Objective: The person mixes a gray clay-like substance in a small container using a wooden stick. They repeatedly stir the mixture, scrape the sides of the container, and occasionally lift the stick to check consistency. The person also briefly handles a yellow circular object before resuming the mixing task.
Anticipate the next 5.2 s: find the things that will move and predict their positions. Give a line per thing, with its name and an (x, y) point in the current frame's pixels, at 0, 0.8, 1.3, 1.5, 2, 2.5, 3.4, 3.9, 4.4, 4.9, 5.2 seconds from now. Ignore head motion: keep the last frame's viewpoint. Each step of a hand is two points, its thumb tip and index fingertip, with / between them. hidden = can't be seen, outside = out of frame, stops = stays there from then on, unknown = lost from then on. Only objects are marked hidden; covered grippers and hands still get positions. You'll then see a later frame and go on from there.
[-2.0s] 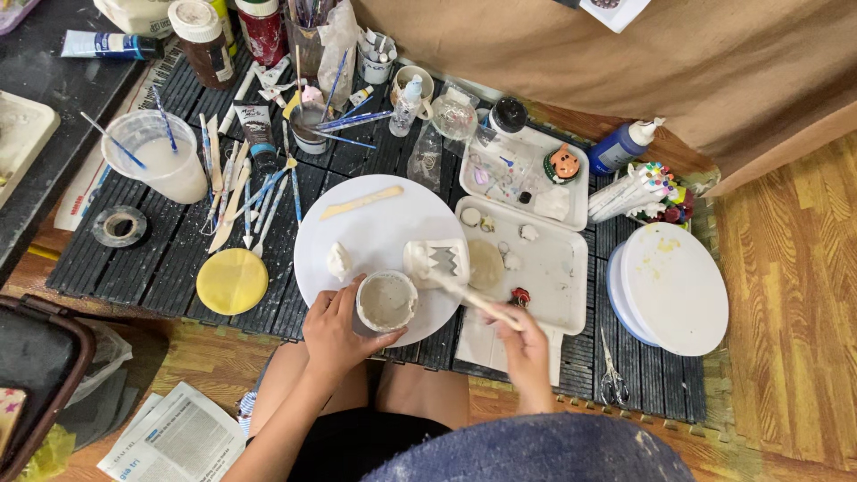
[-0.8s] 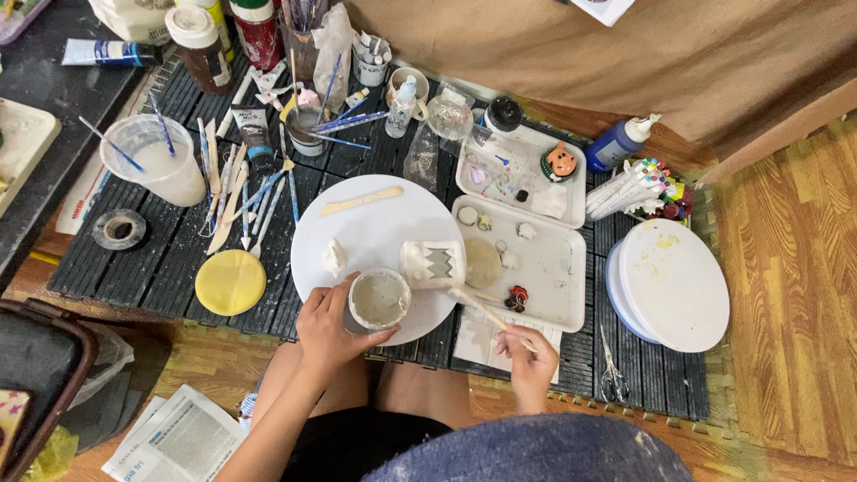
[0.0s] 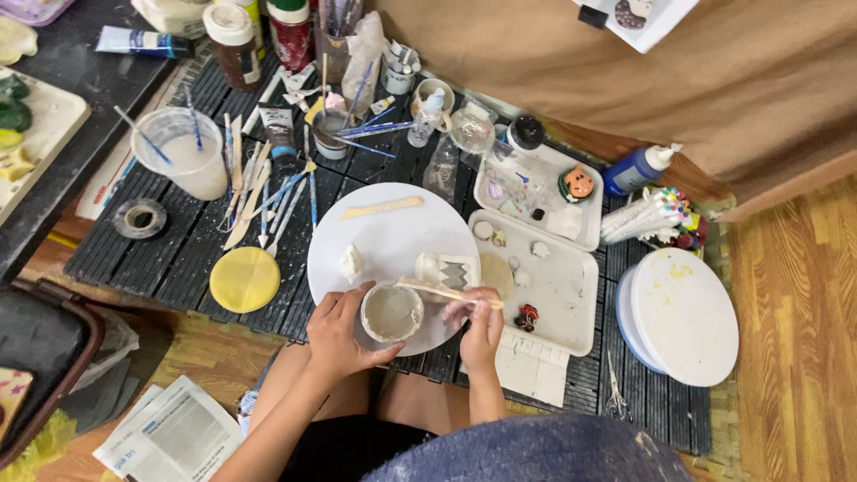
wooden stirring stick: (450, 293) (446, 346) (430, 316) (427, 318) (440, 342) (442, 315) (444, 319) (432, 312) (415, 318) (417, 325) (420, 318)
right hand: (484, 299)/(468, 298) (466, 373)/(462, 366) (446, 335)/(436, 324) (440, 335)/(435, 326) (443, 366)/(447, 355) (461, 324)/(458, 317) (448, 329)/(446, 320) (433, 306)/(438, 308) (428, 323)/(423, 317) (421, 331)/(418, 326) (420, 325)/(418, 317)

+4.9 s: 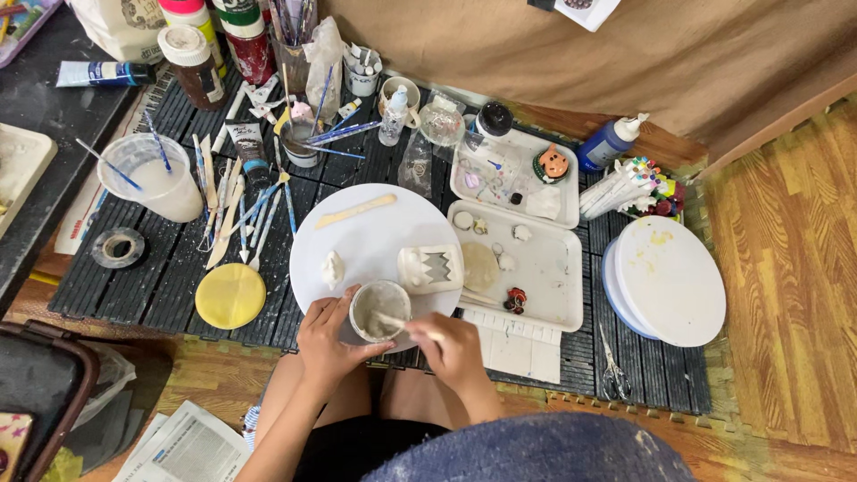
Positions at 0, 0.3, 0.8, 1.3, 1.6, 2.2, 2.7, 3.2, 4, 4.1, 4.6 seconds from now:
wooden stirring stick: (407, 325) (409, 319) (408, 326) (410, 323) (413, 321) (453, 310) (432, 314) (448, 313) (463, 313) (451, 310) (444, 300)
right hand: (411, 331)/(408, 326) (410, 325)/(407, 317) (415, 327)/(410, 322) (417, 322)/(410, 319) (417, 320)/(410, 318) (472, 318)/(463, 312) (460, 313)/(447, 319) (481, 310)/(470, 317) (500, 321)/(478, 318) (484, 324)/(463, 316) (487, 310)/(459, 306)

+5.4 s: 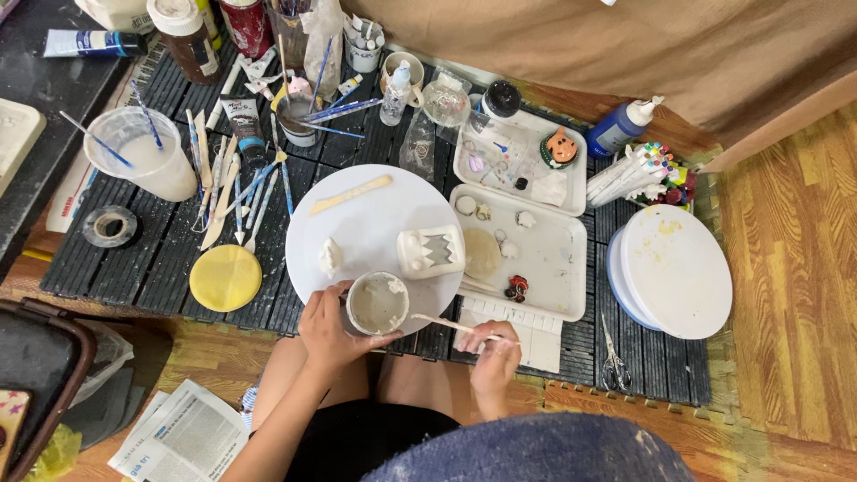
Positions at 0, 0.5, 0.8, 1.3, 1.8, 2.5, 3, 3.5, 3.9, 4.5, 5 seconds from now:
wooden stirring stick: (463, 328) (433, 276) (447, 286) (467, 315) (440, 280) (460, 317) (429, 290) (419, 310) (408, 333) (410, 312) (413, 311)
left hand: (399, 327)/(349, 289) (397, 331)/(354, 283) (397, 332)/(354, 284) (393, 333)/(349, 285) stops
right hand: (509, 339)/(479, 332) (479, 276)/(452, 280) (492, 291)/(465, 292) (509, 320)/(484, 319) (488, 281)/(454, 281) (514, 324)/(482, 318) (442, 286)/(436, 283) (430, 315)/(426, 308) (413, 320)/(410, 328) (427, 327)/(410, 318) (427, 318)/(423, 322)

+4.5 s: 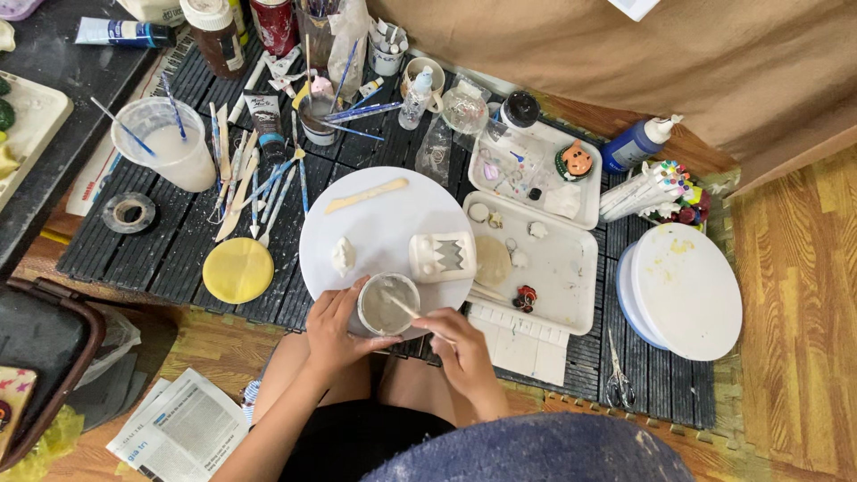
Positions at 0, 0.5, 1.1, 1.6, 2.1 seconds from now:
right hand: (434, 332)/(417, 322) (435, 323)/(431, 327) (437, 311)/(432, 321) stops

